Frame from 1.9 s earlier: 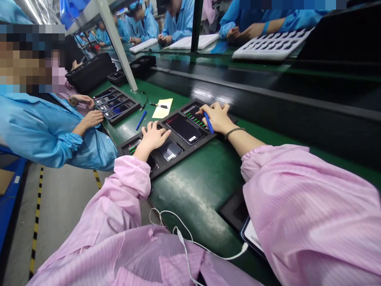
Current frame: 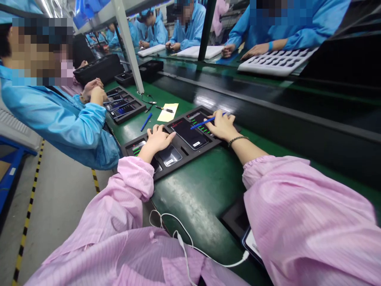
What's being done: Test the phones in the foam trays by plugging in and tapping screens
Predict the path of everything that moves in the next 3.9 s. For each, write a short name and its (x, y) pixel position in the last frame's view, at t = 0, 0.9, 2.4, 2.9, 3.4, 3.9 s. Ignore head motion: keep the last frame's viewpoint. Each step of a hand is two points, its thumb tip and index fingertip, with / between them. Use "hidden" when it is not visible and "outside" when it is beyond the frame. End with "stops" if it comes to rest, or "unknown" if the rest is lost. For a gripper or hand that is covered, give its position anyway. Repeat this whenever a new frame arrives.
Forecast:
blue stylus pen: (207, 122) (188, 131) outside hidden hidden hidden
left hand: (175, 133)/(170, 144) (175, 131)/(171, 143) (173, 132)/(170, 142) (174, 133)/(170, 139) (174, 134)/(170, 139) (241, 250)/(220, 236)
right hand: (202, 120)/(208, 118) (185, 128)/(190, 128) (290, 193)/(275, 183) unknown

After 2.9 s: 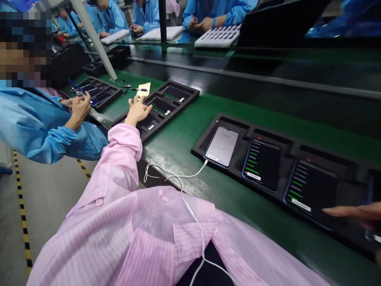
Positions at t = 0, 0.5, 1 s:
blue stylus pen: (325, 167) outside (369, 255)
left hand: (151, 106)/(149, 113) (151, 106)/(149, 114) (202, 158)/(192, 160)

